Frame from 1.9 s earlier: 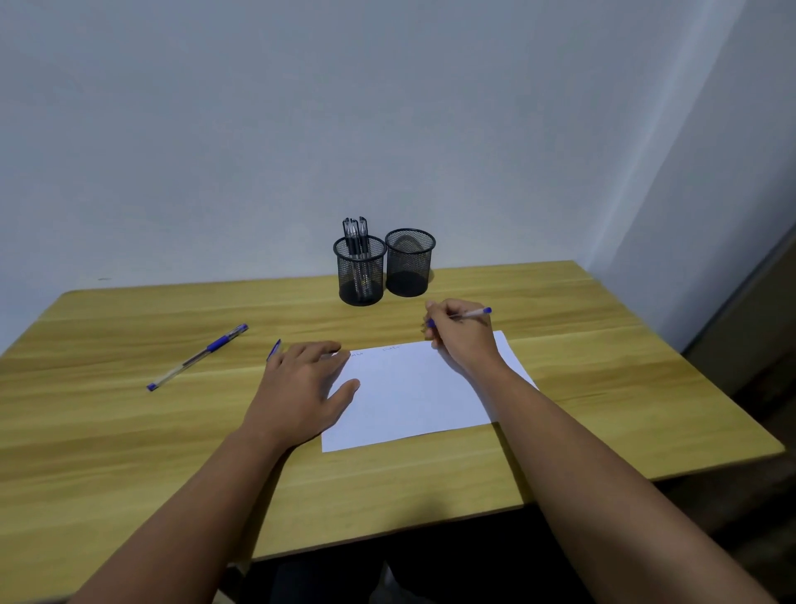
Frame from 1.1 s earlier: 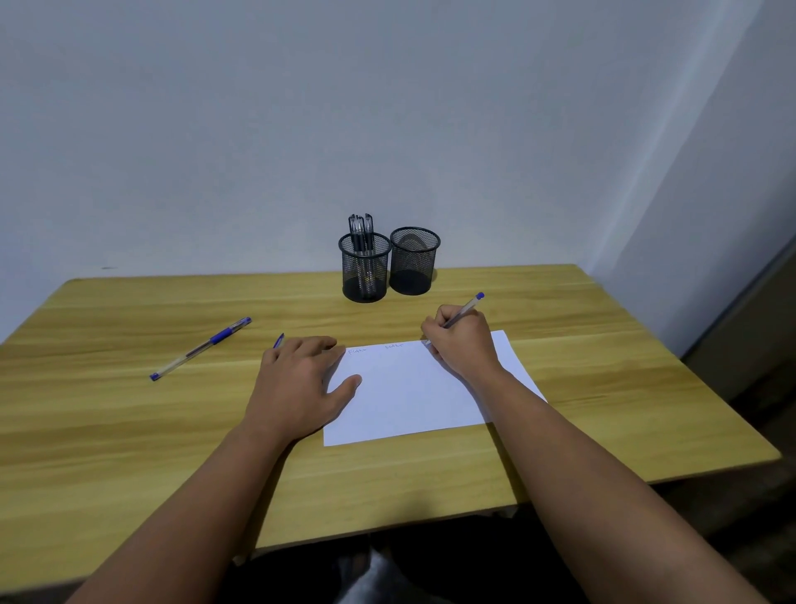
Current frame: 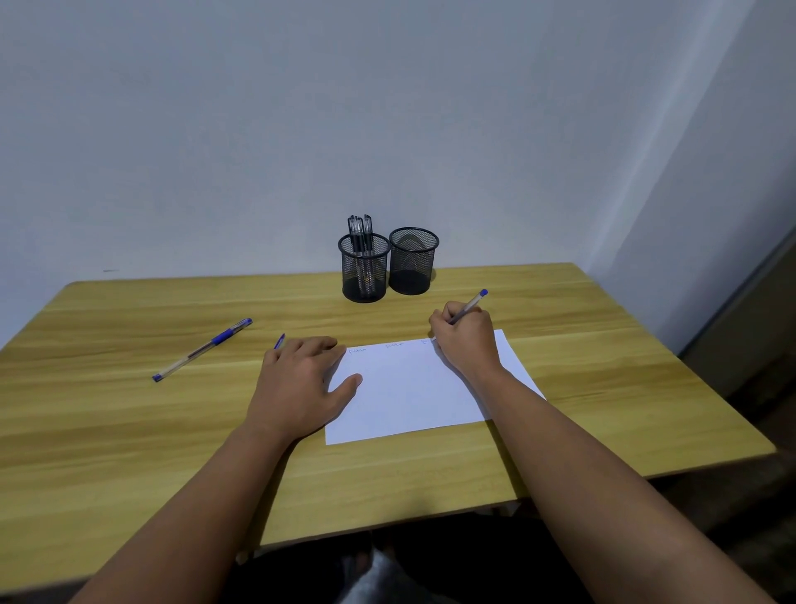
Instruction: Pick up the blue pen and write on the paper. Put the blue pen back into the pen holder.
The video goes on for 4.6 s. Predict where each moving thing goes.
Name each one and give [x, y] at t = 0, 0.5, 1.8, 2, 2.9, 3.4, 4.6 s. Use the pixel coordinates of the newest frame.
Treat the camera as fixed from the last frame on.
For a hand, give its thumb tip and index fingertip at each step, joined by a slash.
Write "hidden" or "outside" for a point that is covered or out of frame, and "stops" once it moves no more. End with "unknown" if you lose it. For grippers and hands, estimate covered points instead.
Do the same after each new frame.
blue pen with clear barrel: [459, 314] [458, 315] [439, 302] [424, 304] [384, 302] [392, 322] [441, 196]
blue pen cap: [279, 342] [279, 342] [279, 342] [278, 345] [331, 313] [352, 300] [459, 158]
left hand: [354, 377]/[343, 353] [354, 376]/[343, 353] [287, 340]/[279, 322] [277, 348]/[273, 355] [326, 318]/[330, 312] [339, 288]/[346, 281] [431, 256]/[394, 244]
right hand: [438, 320]/[456, 338] [442, 323]/[457, 335] [421, 281]/[411, 301] [406, 294]/[404, 301] [366, 299]/[368, 302] [389, 331]/[387, 325] [436, 202]/[439, 196]

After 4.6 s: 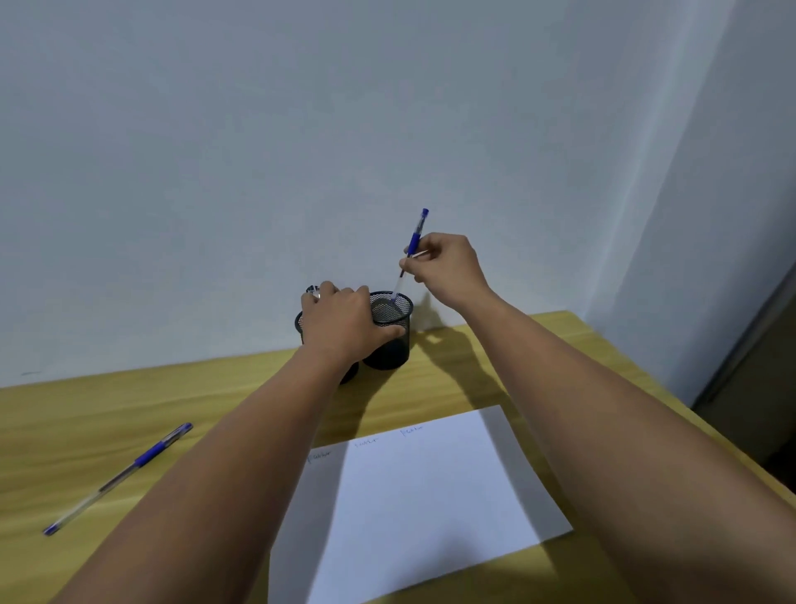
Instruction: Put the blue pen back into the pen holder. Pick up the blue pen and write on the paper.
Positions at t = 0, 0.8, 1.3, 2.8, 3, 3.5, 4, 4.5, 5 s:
blue pen with clear barrel: [408, 259] [400, 325] stops
blue pen with clear barrel: [121, 477] [121, 477] [113, 468] [428, 342] [469, 335] [476, 400] stops
blue pen cap: [423, 218] [422, 301] stops
blue pen cap: [179, 432] [179, 432] [173, 435] [221, 415] [186, 461] [199, 474] stops
left hand: [403, 327]/[361, 315] [395, 321]/[346, 311] [153, 448]/[142, 433] [213, 400]/[196, 451] [182, 457]/[173, 467] [316, 502]/[314, 461] [314, 505]/[308, 462] stops
right hand: [403, 265]/[406, 259] [415, 270]/[427, 245] [221, 416]/[216, 401] [401, 338]/[400, 344] [445, 340]/[443, 355] [439, 393]/[446, 419] [448, 400]/[468, 428] [437, 402]/[461, 430] [450, 400]/[469, 429]

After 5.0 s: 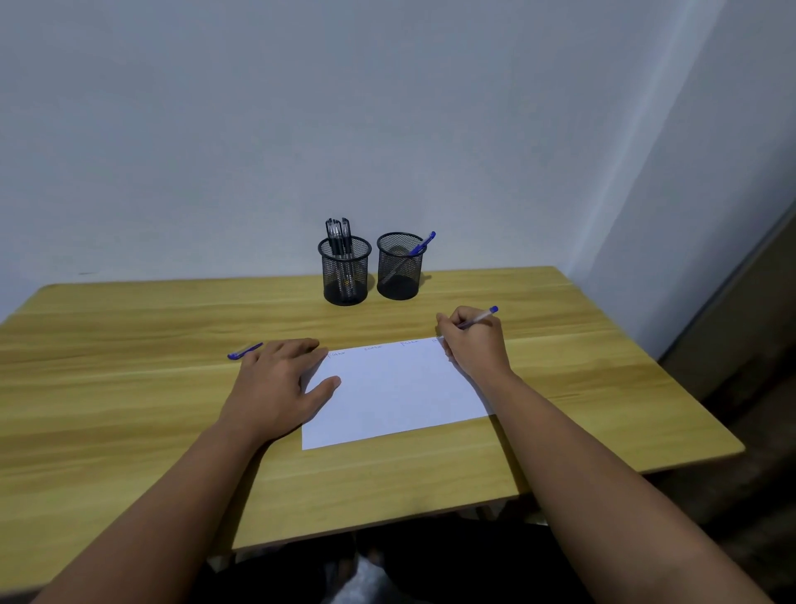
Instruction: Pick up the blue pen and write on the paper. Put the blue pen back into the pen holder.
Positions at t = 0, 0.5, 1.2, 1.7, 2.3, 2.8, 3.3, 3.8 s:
blue pen with clear barrel: [469, 324] [470, 322] [491, 315] [423, 307] [344, 326] [377, 316] [366, 328] [421, 209]
blue pen cap: [244, 351] [244, 351] [244, 351] [243, 350] [285, 331] [307, 323] [318, 308] [398, 173]
left hand: [332, 381]/[326, 356] [332, 381]/[325, 355] [333, 380]/[327, 354] [240, 357]/[237, 339] [274, 335]/[283, 326] [293, 327]/[302, 316] [306, 301]/[310, 292] [378, 235]/[367, 215]
right hand: [444, 320]/[457, 344] [447, 321]/[462, 342] [467, 315]/[473, 335] [406, 298]/[398, 302] [335, 325]/[331, 330] [363, 309]/[359, 318] [365, 329]/[364, 329] [417, 217]/[419, 216]

